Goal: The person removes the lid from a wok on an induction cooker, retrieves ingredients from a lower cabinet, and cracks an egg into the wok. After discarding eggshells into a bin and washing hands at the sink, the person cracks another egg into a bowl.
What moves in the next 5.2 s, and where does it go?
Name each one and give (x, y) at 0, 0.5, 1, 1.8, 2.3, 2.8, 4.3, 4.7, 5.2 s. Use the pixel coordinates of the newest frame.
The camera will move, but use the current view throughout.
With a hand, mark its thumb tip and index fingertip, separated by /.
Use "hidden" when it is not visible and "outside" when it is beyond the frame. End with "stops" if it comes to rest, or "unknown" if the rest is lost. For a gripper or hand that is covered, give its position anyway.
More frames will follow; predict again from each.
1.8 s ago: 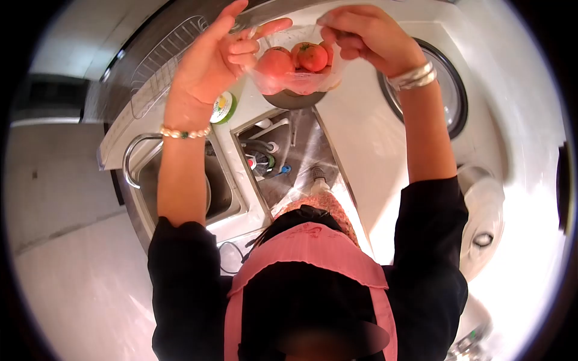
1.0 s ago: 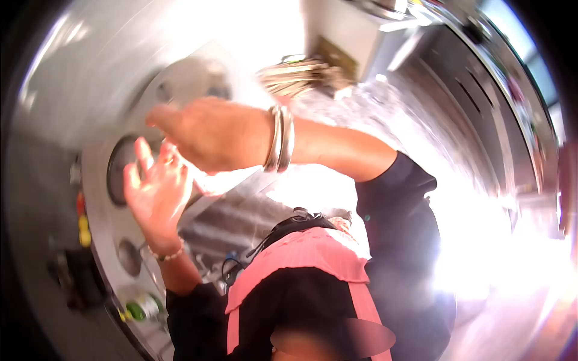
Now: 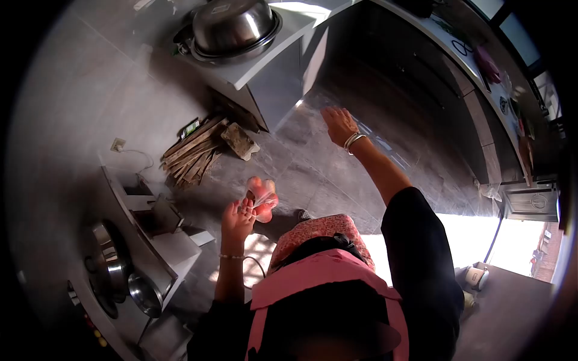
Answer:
clear plastic bag of tomatoes: (262, 199) (284, 155) (331, 166) (354, 181) (354, 168) (352, 163) (315, 162) (326, 163) (326, 170)
grey cabinet door: (275, 88) (277, 85) (282, 86) (282, 115) (281, 110) (277, 103) (272, 110) stops
piece of ginger: hidden hidden hidden (263, 69) (263, 69) (263, 69) hidden (270, 77) (285, 82)
left hand: (232, 201)/(236, 201) (273, 171)/(278, 171) (327, 186)/(328, 186) (345, 194)/(351, 193) (352, 186)/(352, 186) (351, 178)/(351, 177) (336, 162)/(335, 162) (340, 180)/(341, 179) (336, 182)/(339, 180)
right hand: (331, 124)/(323, 111) (290, 54)/(285, 49) (304, 58)/(298, 54) (292, 118)/(291, 114) (294, 119)/(292, 114) (294, 119)/(293, 109) (259, 77)/(258, 71) (278, 70)/(271, 79) (294, 85)/(277, 88)

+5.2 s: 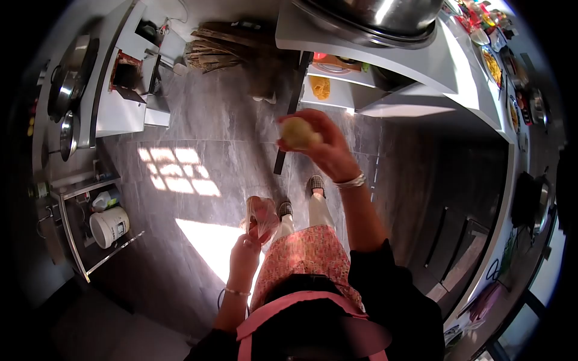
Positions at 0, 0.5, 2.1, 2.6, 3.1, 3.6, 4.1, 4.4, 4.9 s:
clear plastic bag of tomatoes: (261, 218) (262, 232) (539, 142) (495, 24) hidden hidden hidden hidden outside
grey cabinet door: (291, 108) (311, 109) (344, 92) stops
piece of ginger: (296, 133) hidden (417, 261) (442, 227) (496, 138) (462, 65) (456, 61) stops
right hand: (311, 143)/(297, 112) (290, 186)/(298, 173) (424, 257)/(419, 257) (450, 228)/(445, 225) (498, 140)/(497, 134) (461, 68)/(465, 56) (507, 59)/(509, 54) unknown

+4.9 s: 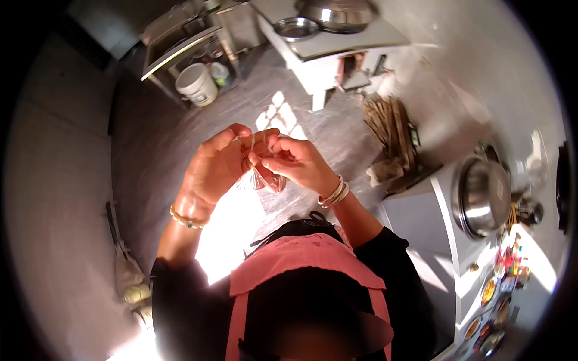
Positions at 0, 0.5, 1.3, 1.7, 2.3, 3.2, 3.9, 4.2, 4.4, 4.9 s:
clear plastic bag of tomatoes: (269, 173) (168, 134) (99, 119) (95, 92) (109, 56) (176, 9) (210, 8) (226, 20) (230, 28) (234, 38)
left hand: (230, 133)/(245, 138) (117, 137)/(122, 137) (83, 111)/(85, 109) (81, 88)/(82, 87) (101, 51)/(102, 51) (168, 7)/(168, 8) (200, 7)/(201, 7) (203, 9)/(204, 10) (200, 10)/(201, 10) (195, 11)/(196, 11)
right hand: (268, 162)/(271, 160) (162, 105)/(160, 109) (109, 97)/(108, 100) (102, 81)/(101, 82) (112, 48)/(112, 49) (171, 8)/(171, 9) (208, 5)/(208, 5) (224, 17)/(224, 17) (230, 25)/(230, 25) (230, 36)/(231, 36)

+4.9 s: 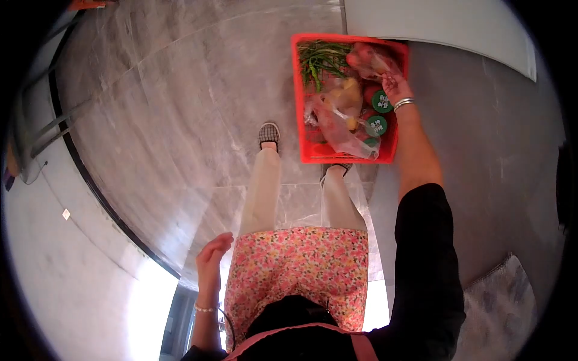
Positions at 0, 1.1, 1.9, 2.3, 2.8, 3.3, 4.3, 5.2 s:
left hand: (222, 249)/(228, 243) outside outside (388, 356)/(387, 355) (456, 329)/(455, 328) (509, 291)/(508, 292) unknown
right hand: (391, 73)/(390, 71) (325, 289)/(325, 287) (308, 309)/(310, 307) (333, 310)/(334, 309) (411, 292)/(411, 291) (455, 275)/(454, 273) (535, 213)/(535, 211) unknown

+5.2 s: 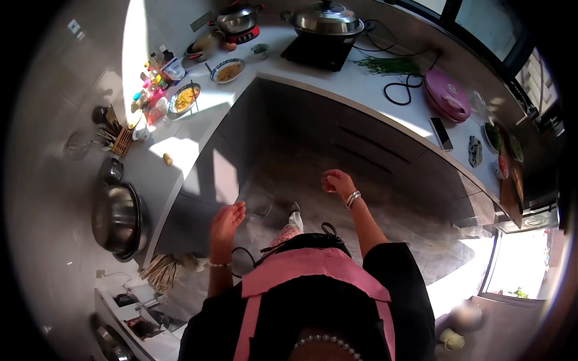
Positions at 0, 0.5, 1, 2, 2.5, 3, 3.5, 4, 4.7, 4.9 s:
steel wok lid with black knob: (325, 20) (325, 20) (326, 18) outside outside (462, 51) (432, 33) (255, 40) (147, 138) (150, 141)
left hand: (232, 207)/(237, 206) (251, 89)/(257, 88) (243, 82)/(246, 83) (241, 70)/(246, 71) (246, 68)/(249, 67) (275, 60)/(278, 61) (302, 45)/(307, 46) (221, 68)/(236, 61) (157, 166)/(157, 168) (154, 169)/(155, 171)
right hand: (330, 177)/(327, 174) (341, 29)/(342, 28) (319, 3)/(328, 1) outside outside (450, 59)/(455, 57) (418, 47)/(421, 43) (270, 50)/(265, 54) (201, 85)/(202, 91) (213, 80)/(213, 85)

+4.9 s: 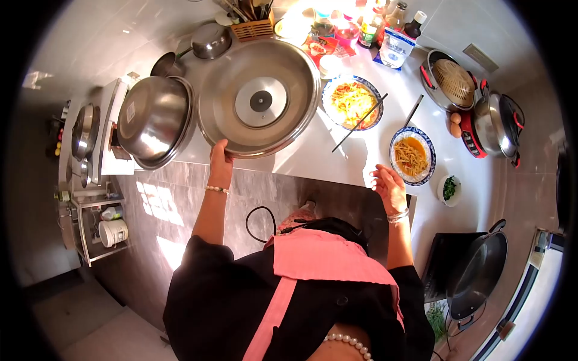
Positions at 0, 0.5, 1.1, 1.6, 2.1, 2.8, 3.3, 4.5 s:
steel wok lid with black knob: (259, 99) (255, 94) (270, 94) (292, 91) stops
brown egg: (456, 130) (456, 130) (456, 130) (456, 129) (462, 141) (431, 257) (441, 269) (429, 348)
brown egg: (455, 118) (455, 118) (455, 118) (455, 118) (455, 118) (471, 141) (482, 161) (437, 324)
left hand: (224, 138)/(224, 137) (220, 135)/(222, 136) (218, 141)/(227, 141) (217, 178)/(222, 174) (424, 139)/(426, 129) (461, 128)/(460, 130) (490, 173)/(496, 171) (449, 327)/(444, 330)
right hand: (384, 171)/(378, 167) (389, 173)/(383, 169) (414, 175)/(409, 171) (459, 133)/(466, 132) (466, 142)/(468, 143) (440, 262)/(440, 257) (452, 284)/(452, 268) (432, 355)/(438, 350)

